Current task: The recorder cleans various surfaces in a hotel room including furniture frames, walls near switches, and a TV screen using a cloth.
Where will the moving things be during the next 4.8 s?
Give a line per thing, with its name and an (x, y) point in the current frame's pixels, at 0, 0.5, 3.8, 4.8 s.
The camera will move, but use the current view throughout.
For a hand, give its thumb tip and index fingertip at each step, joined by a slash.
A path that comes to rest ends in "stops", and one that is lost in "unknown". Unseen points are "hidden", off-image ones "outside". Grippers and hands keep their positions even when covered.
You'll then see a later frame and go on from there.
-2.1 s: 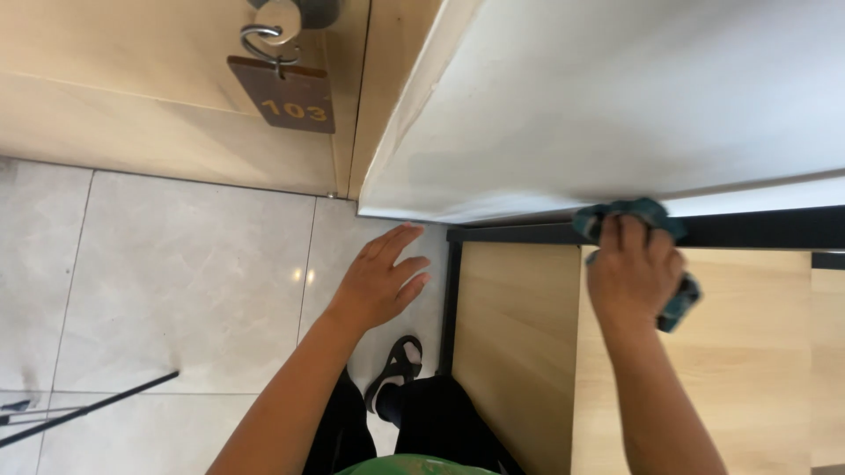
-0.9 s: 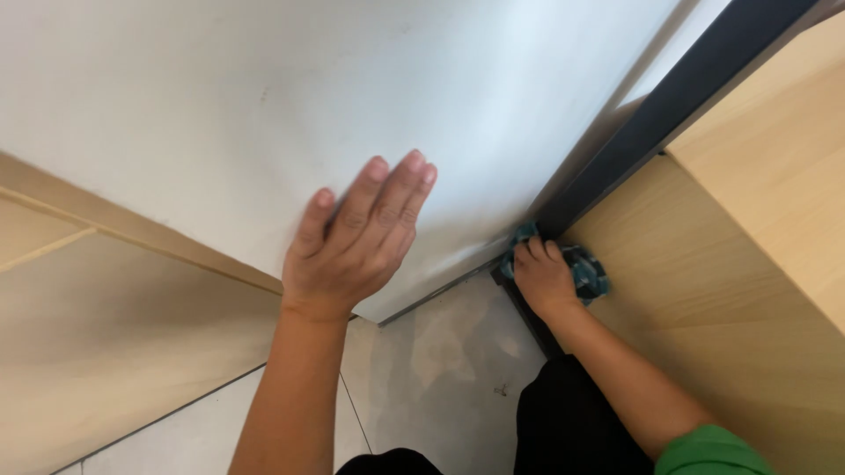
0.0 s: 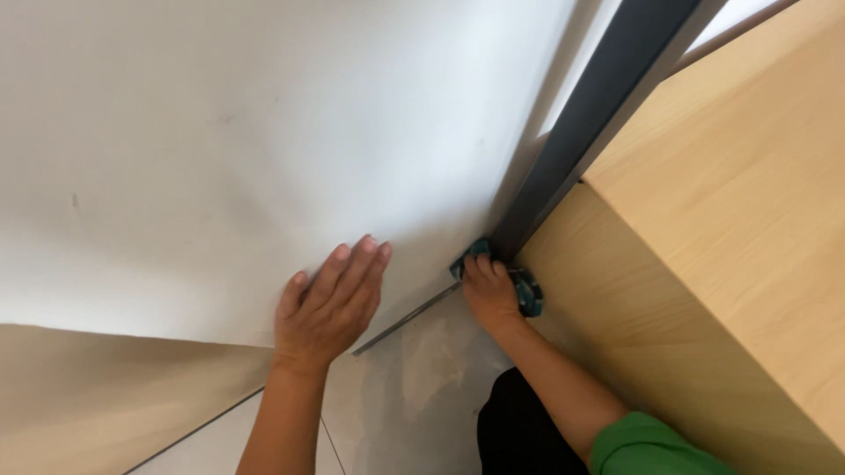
teal checked cleaning cloth: (504, 276) (504, 258) (748, 339) (735, 365)
left hand: (371, 270)/(384, 238) (473, 221)/(490, 188) (754, 355)/(766, 331) (730, 358)/(731, 338)
right hand: (474, 284)/(472, 271) (507, 263)/(485, 234) unknown

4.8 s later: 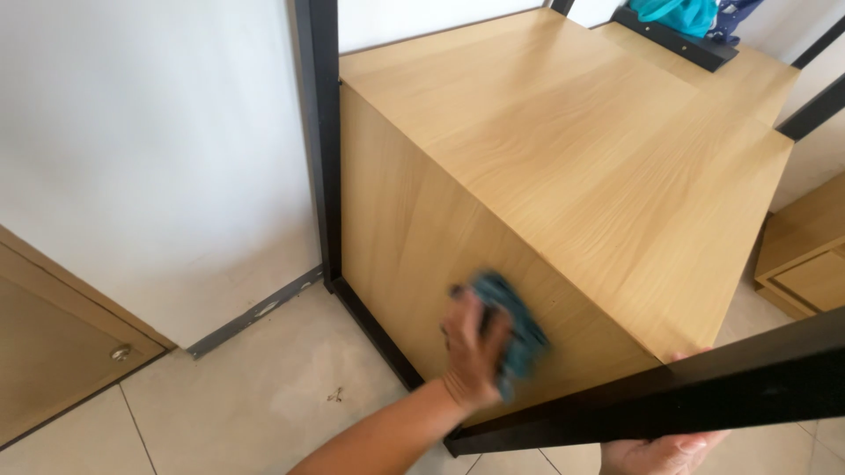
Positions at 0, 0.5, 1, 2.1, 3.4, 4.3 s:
teal checked cleaning cloth: (504, 330) (465, 276) (379, 215) (512, 331) (379, 262) (516, 294)
left hand: (506, 327)/(493, 301) (480, 287)/(456, 255) (404, 233)/(376, 207) (516, 346)/(532, 343) (407, 264)/(368, 254) (540, 330)/(529, 301)
right hand: (651, 405)/(706, 413) (661, 430)/(696, 436) (655, 427)/(742, 430) (681, 463)/(772, 460) (643, 437)/outside (696, 474)/outside

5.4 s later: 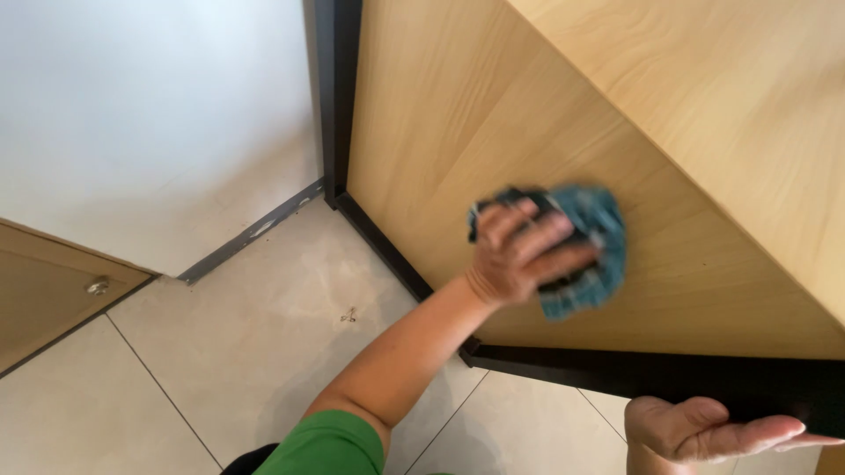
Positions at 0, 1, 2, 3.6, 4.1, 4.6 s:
teal checked cleaning cloth: (565, 247) (552, 292) (509, 304) (454, 265) (369, 168) (434, 273)
left hand: (567, 261)/(572, 239) (552, 294)/(563, 285) (518, 326)/(521, 332) (471, 265)/(441, 261) (385, 184)/(363, 171) (450, 295)/(424, 267)
right hand: (726, 411)/(794, 419) (701, 412)/(775, 410) (703, 403)/(763, 408) unknown

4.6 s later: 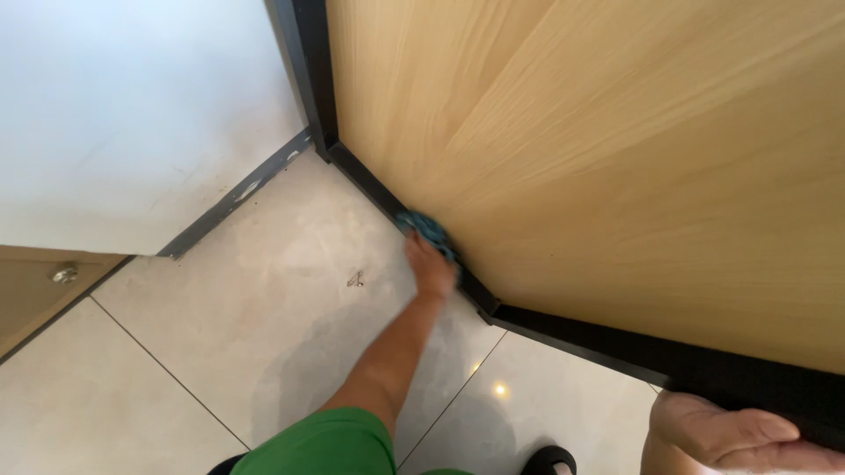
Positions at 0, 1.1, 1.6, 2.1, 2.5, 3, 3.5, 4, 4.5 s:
teal checked cleaning cloth: (428, 235) outside outside hidden outside hidden outside outside hidden
left hand: (448, 257)/(417, 230) outside unknown

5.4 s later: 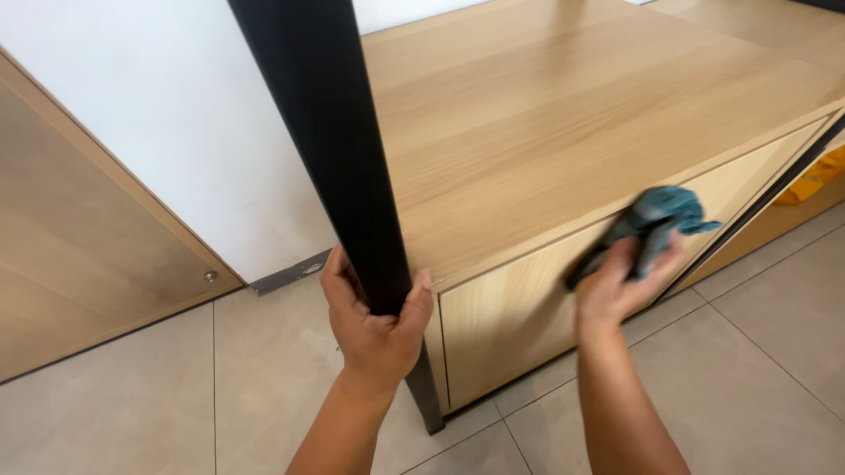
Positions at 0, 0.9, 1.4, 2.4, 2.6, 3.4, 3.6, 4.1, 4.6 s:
teal checked cleaning cloth: (647, 230) (608, 258) (607, 264) (670, 220) (791, 179) (597, 235) (542, 299) (510, 322) (485, 331)
left hand: (421, 276)/(360, 239) (456, 278)/(465, 257) (456, 289)/(433, 262) (432, 298)/(429, 275) (435, 299)/(428, 277) (421, 314)/(392, 296) (418, 318)/(389, 305) (417, 327)/(384, 315) (437, 317)/(389, 315)
right hand: (617, 249)/(646, 234) (588, 275)/(606, 265) (597, 278)/(607, 263) (656, 232)/(698, 198) (754, 191)/(788, 177) (569, 259)/(598, 241) (523, 313)/(541, 298) (498, 329)/(511, 322) (487, 339)/(481, 342)

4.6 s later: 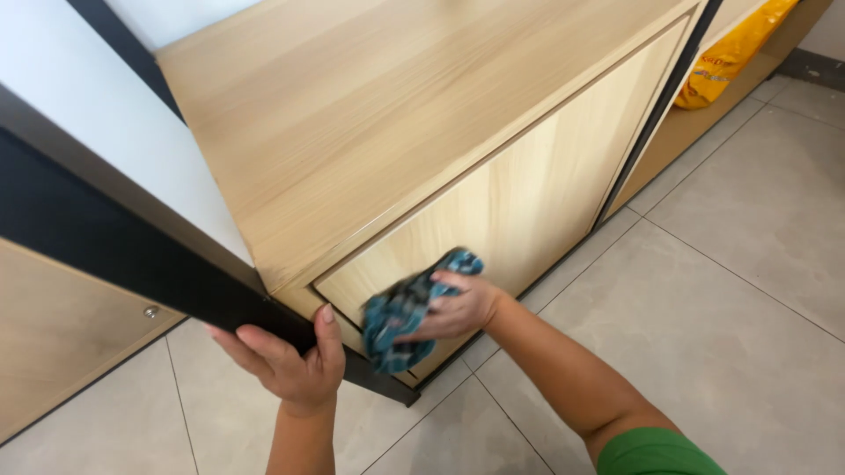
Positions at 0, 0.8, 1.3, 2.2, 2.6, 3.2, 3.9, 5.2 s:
teal checked cleaning cloth: (409, 311) (634, 133) (656, 137) (419, 304) (559, 218) (530, 214) (486, 239) (570, 221)
left hand: (325, 314)/(240, 329) (349, 305)/(303, 309) (351, 316)/(332, 301) (348, 303)/(341, 292) (347, 302)/(343, 293) (355, 316)/(348, 307) (364, 320)/(348, 312) (350, 367)/(325, 349)
right hand: (416, 319)/(404, 324) (611, 132)/(646, 123) (646, 124)/(660, 126) (442, 299)/(443, 292) (538, 221)/(571, 214) (506, 230)/(538, 216) (463, 275)/(498, 253) (556, 234)/(568, 220)

